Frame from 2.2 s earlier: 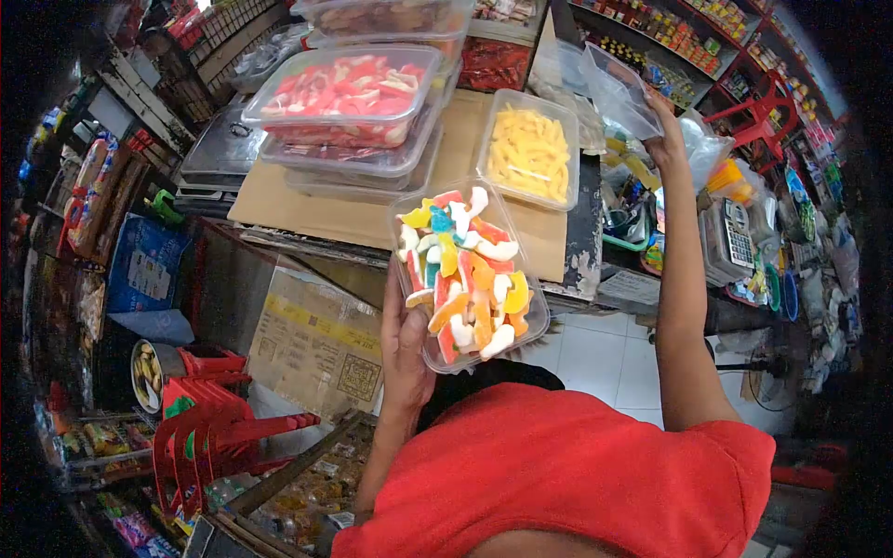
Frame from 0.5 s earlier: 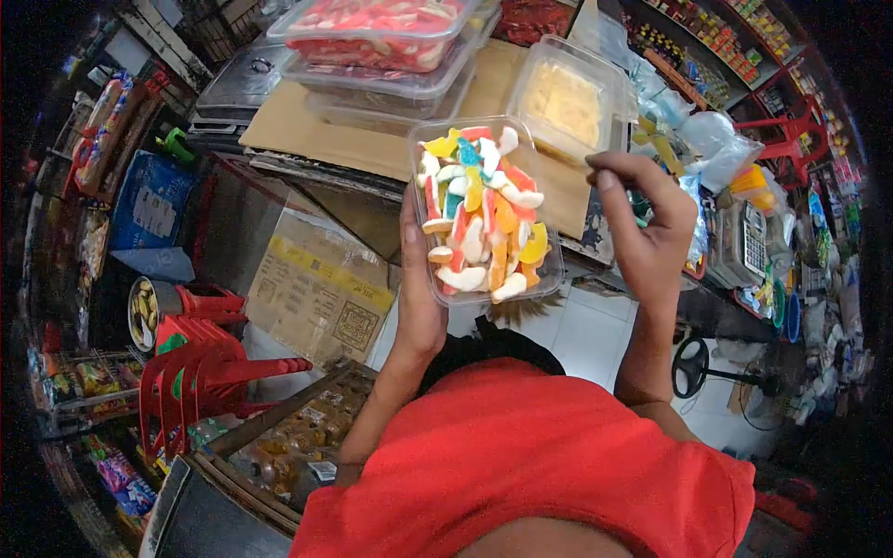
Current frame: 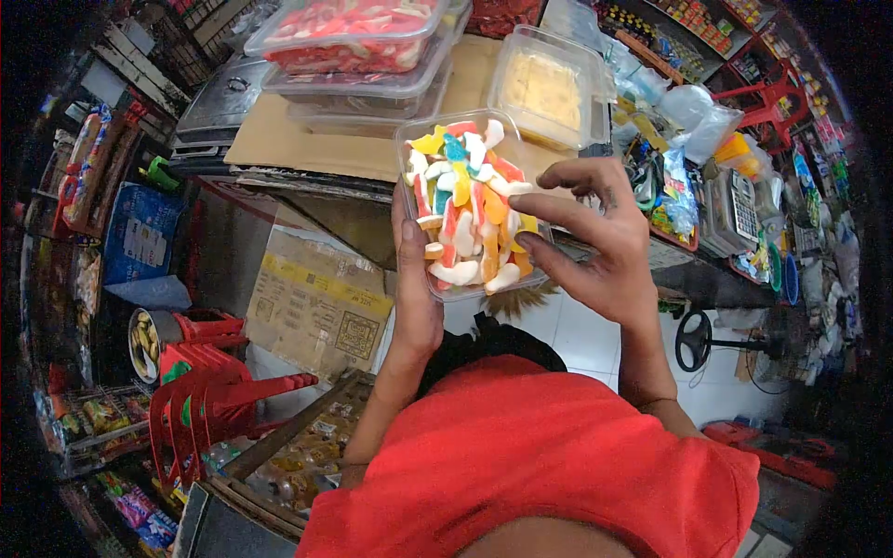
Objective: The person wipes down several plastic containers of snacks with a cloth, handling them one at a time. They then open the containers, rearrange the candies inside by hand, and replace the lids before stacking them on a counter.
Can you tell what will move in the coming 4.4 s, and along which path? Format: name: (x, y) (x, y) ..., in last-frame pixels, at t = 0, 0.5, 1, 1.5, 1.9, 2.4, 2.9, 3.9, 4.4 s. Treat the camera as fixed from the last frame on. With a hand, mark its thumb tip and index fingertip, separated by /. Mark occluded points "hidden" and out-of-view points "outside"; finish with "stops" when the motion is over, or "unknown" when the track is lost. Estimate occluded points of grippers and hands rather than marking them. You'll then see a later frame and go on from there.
clear plastic lid: hidden hidden hidden hidden hidden (706, 25) (488, 194) (447, 201) (623, 106)
right hand: (534, 243)/(526, 206) (616, 162)/(597, 138) (748, 90)/(780, 98) (605, 37)/(613, 44) (606, 36)/(607, 45) (731, 37)/(729, 32) (480, 313)/(495, 283) (455, 315)/(455, 274) (711, 183)/(734, 169)

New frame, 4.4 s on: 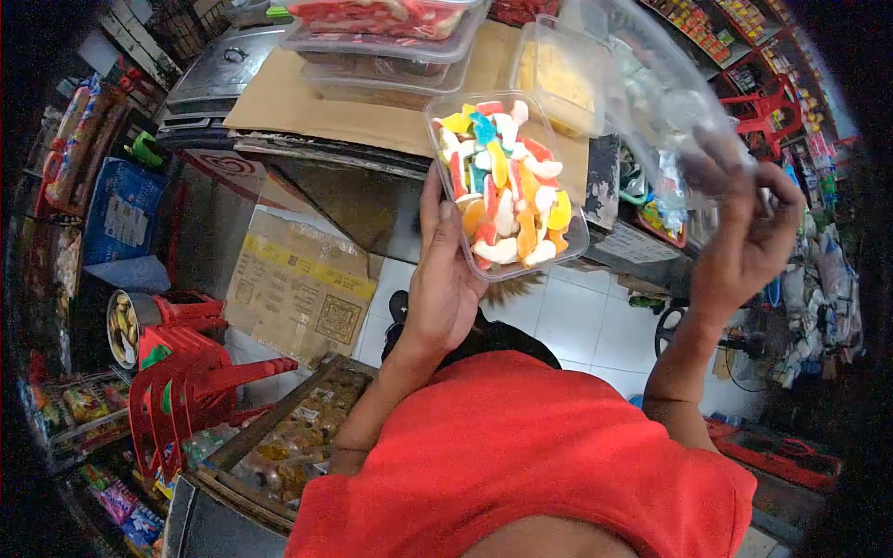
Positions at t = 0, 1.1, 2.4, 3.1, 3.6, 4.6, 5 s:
clear plastic lid: (659, 100) (563, 199) (544, 222) (527, 159) (524, 167) (497, 184) (508, 183)
left hand: (441, 200)/(453, 162) (463, 192)/(464, 153) (455, 196)/(473, 167) (436, 196)/(458, 158) (434, 200)/(463, 167) (443, 199)/(470, 168) (454, 206)/(455, 170)
right hand: (731, 176)/(750, 167) (653, 268)/(671, 270) (657, 289)/(685, 290) (511, 257)/(524, 231) (518, 278)/(501, 247) (505, 290)/(508, 194) (518, 287)/(517, 195)

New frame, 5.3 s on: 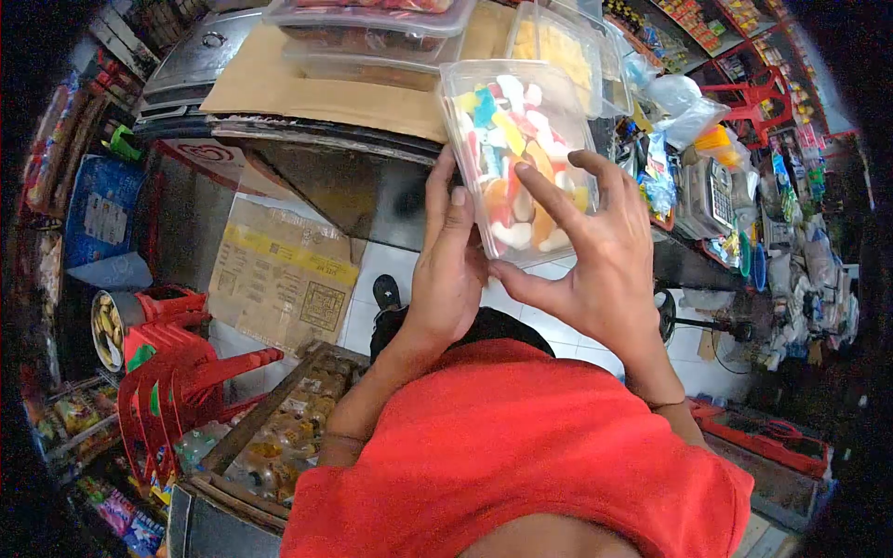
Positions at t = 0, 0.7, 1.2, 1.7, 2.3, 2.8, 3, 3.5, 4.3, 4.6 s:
clear plastic lid: (520, 160) (541, 155) (526, 162) (534, 162) (534, 159) (533, 161) (531, 152) (530, 158) stops
left hand: (456, 186)/(454, 147) (473, 192)/(462, 151) (475, 191)/(464, 150) (474, 189)/(462, 146) (472, 191)/(462, 149) (471, 192)/(463, 149) (469, 191)/(463, 150) (474, 191)/(464, 149) (496, 199)/(465, 155) (497, 198)/(464, 155)
right hand: (523, 263)/(531, 169) (551, 254)/(565, 164) (540, 271)/(544, 178) (559, 270)/(568, 166) (543, 262)/(568, 172) (548, 251)/(575, 166) (533, 243)/(564, 158) (526, 266)/(555, 176) (534, 264)/(556, 177) (537, 262)/(556, 175)

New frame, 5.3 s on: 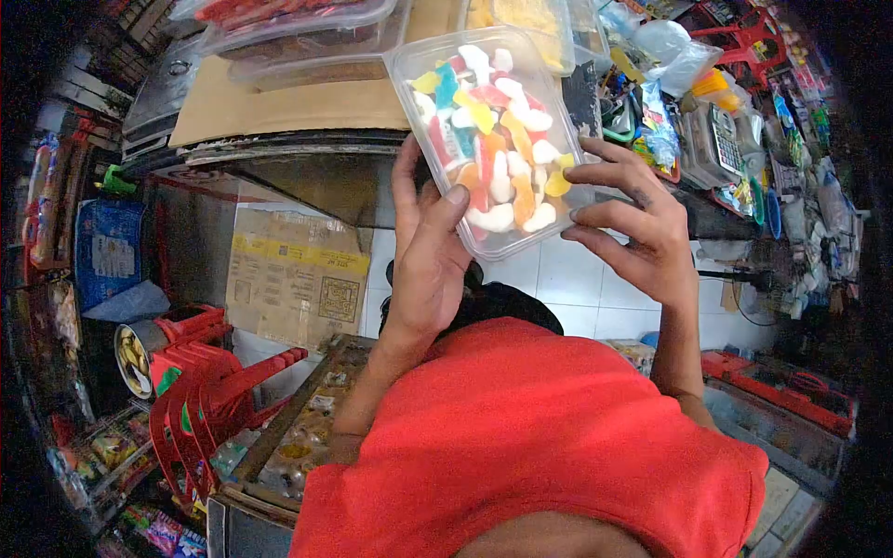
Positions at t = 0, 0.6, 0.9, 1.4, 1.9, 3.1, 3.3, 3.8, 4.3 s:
left hand: (452, 186)/(423, 138) (458, 185)/(423, 137) (454, 180)/(423, 138) (438, 179)/(426, 134) (436, 182)/(426, 138) (459, 174)/(436, 136) stops
right hand: (578, 236)/(586, 217) (581, 239)/(592, 223) (576, 236)/(586, 221) (572, 236)/(583, 218) (568, 236)/(580, 216) (564, 236)/(571, 211) (561, 235)/(569, 211) (561, 202)/(583, 134) (557, 211)/(557, 158)

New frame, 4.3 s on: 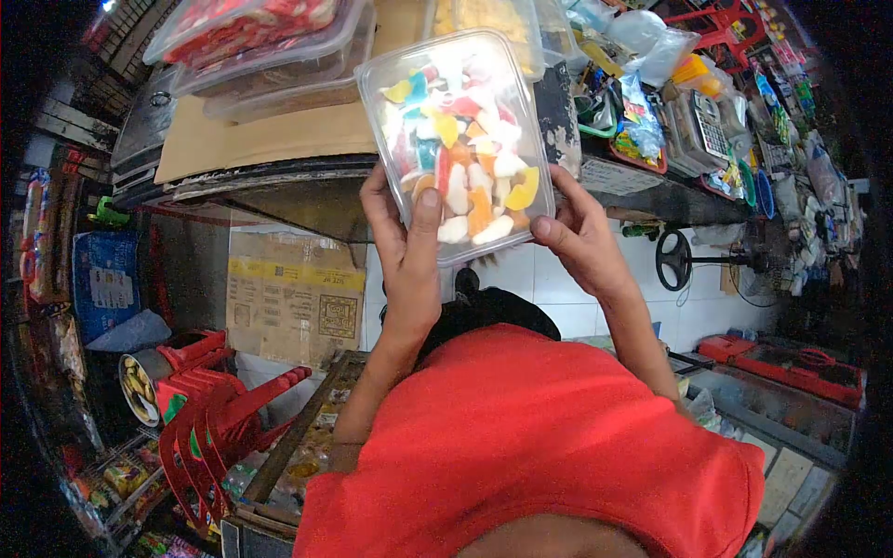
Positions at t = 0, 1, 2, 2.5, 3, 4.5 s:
clear tub of multicolored gummies: (459, 151) (457, 161) (458, 185) (460, 184) (458, 180) (467, 208)
clear plastic lid: (456, 146) (455, 159) (456, 182) (458, 181) (455, 177) (467, 206)
left hand: (427, 192)/(398, 163) (382, 198)/(391, 158) (407, 216)/(399, 186) (408, 214)/(400, 183) (403, 213)/(397, 185) (387, 190)/(400, 153)

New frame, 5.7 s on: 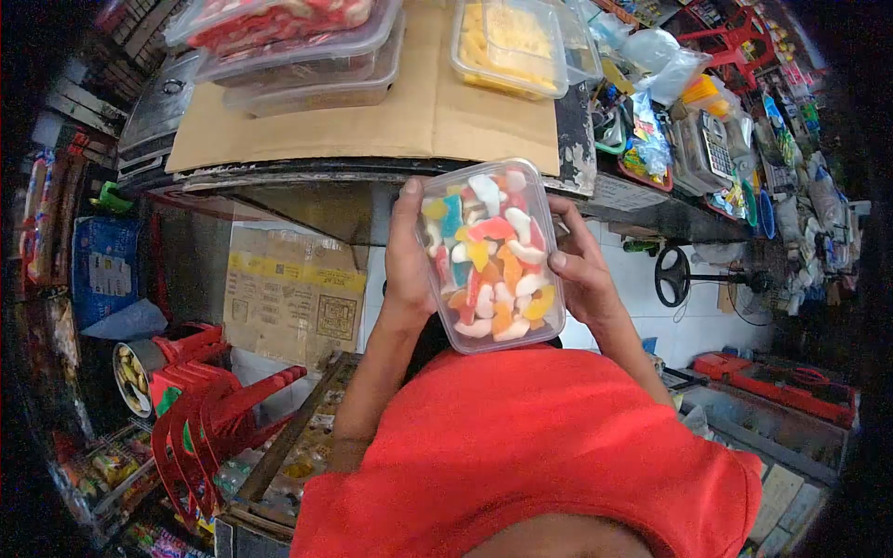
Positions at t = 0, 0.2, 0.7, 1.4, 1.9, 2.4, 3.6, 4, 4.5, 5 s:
clear tub of multicolored gummies: (491, 257) (504, 269) (512, 274) (511, 276) (506, 253) (532, 220) outside outside stops
clear plastic lid: (541, 33) (541, 33) (541, 33) (541, 33) (541, 33) (541, 33) (541, 33) (541, 33) (535, 25) (555, 81)
clear plastic lid: (491, 255) (505, 267) (512, 272) (512, 275) (504, 252) (535, 217) outside outside stops
left hand: (412, 180)/(478, 177) (435, 188)/(475, 192) (452, 192)/(483, 213) (460, 197)/(492, 203) (460, 221)/(458, 185) (507, 332)/(522, 215) unknown
right hand: (557, 249)/(533, 206) (562, 208)/(528, 185) (573, 192)/(530, 193) (558, 186)/(526, 193) (575, 232)/(547, 206) (603, 169)/(535, 160) (625, 155)/(606, 140) (623, 135)/(602, 125) outside outside

